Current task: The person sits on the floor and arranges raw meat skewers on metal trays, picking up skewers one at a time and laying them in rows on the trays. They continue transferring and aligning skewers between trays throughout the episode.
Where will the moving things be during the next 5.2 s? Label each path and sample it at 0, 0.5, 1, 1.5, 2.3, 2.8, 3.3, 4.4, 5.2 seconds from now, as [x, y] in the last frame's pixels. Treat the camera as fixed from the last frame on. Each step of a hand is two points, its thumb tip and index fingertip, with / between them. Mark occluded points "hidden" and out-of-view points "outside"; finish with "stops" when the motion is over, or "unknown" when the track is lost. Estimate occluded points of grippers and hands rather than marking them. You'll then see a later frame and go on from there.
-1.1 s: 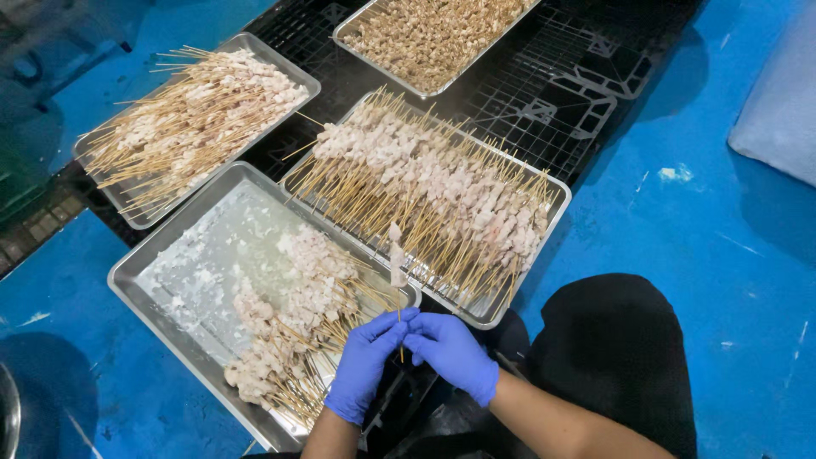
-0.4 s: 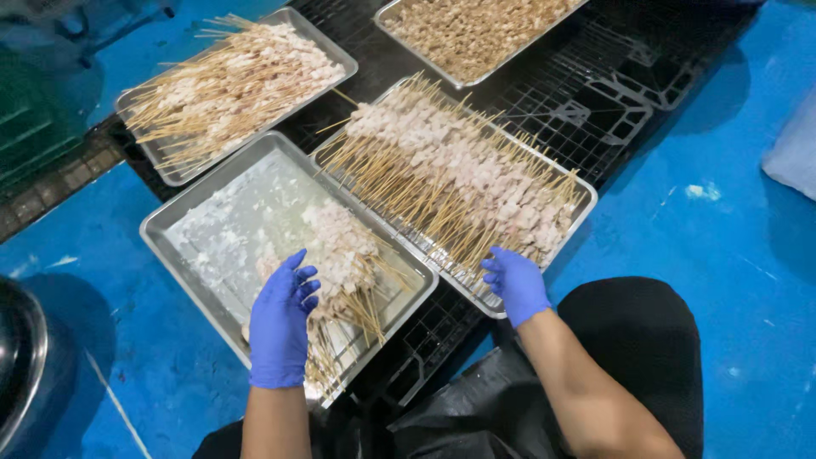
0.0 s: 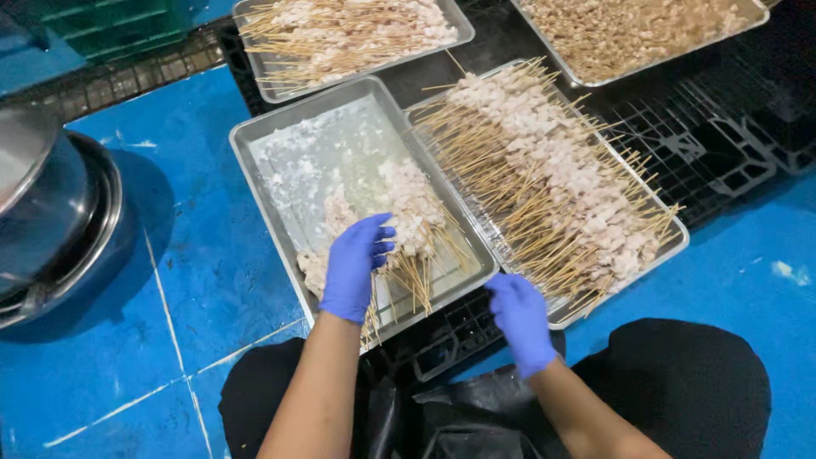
small bunch of raw meat skewers: hidden [429, 214] [432, 202] [453, 192] [440, 263] [443, 276] [459, 266] stops
raw meat skewer: hidden hidden hidden hidden hidden hidden hidden [422, 224] [410, 236]
left hand: [375, 224]/[389, 217] [450, 276]/[448, 250] [463, 264]/[459, 268] [450, 248]/[453, 252] [445, 276]/[445, 284] [405, 246]/[413, 260] [392, 258]/[399, 268] [433, 267]/[441, 275] [395, 259]/[406, 261]
right hand: [498, 282]/[493, 285] [454, 248]/[468, 248] [486, 218]/[482, 218] [513, 196]/[518, 207] [459, 313]/[460, 323] [442, 312]/[452, 319] [454, 285]/[452, 293] [441, 274]/[437, 282] [456, 271]/[448, 278]

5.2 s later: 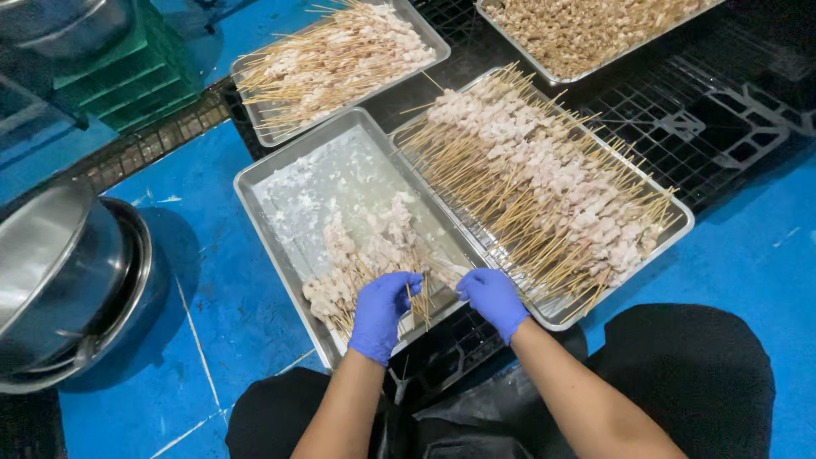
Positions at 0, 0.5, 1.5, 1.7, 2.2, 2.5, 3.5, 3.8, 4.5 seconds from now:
raw meat skewer: [414, 252] [444, 193] [601, 259] [602, 257] [595, 255] hidden hidden hidden hidden
pair of raw meat skewers: [380, 250] [359, 236] [432, 232] [438, 234] [439, 234] [451, 238] [495, 206] [542, 224] [548, 237]
left hand: [400, 277]/[412, 277] [366, 272]/[377, 269] [430, 282]/[440, 285] [436, 284]/[446, 288] [441, 283]/[451, 290] [450, 295]/[459, 300] [470, 279]/[476, 291] [517, 258]/[517, 269] [532, 263]/[522, 263]
right hand: [465, 282]/[459, 289] [502, 264]/[491, 268] [559, 285]/[554, 282] [559, 284]/[555, 282] [554, 279]/[533, 286] [475, 292]/[463, 297] [547, 263]/[540, 256] [539, 273]/[533, 275] [516, 290]/[509, 286]

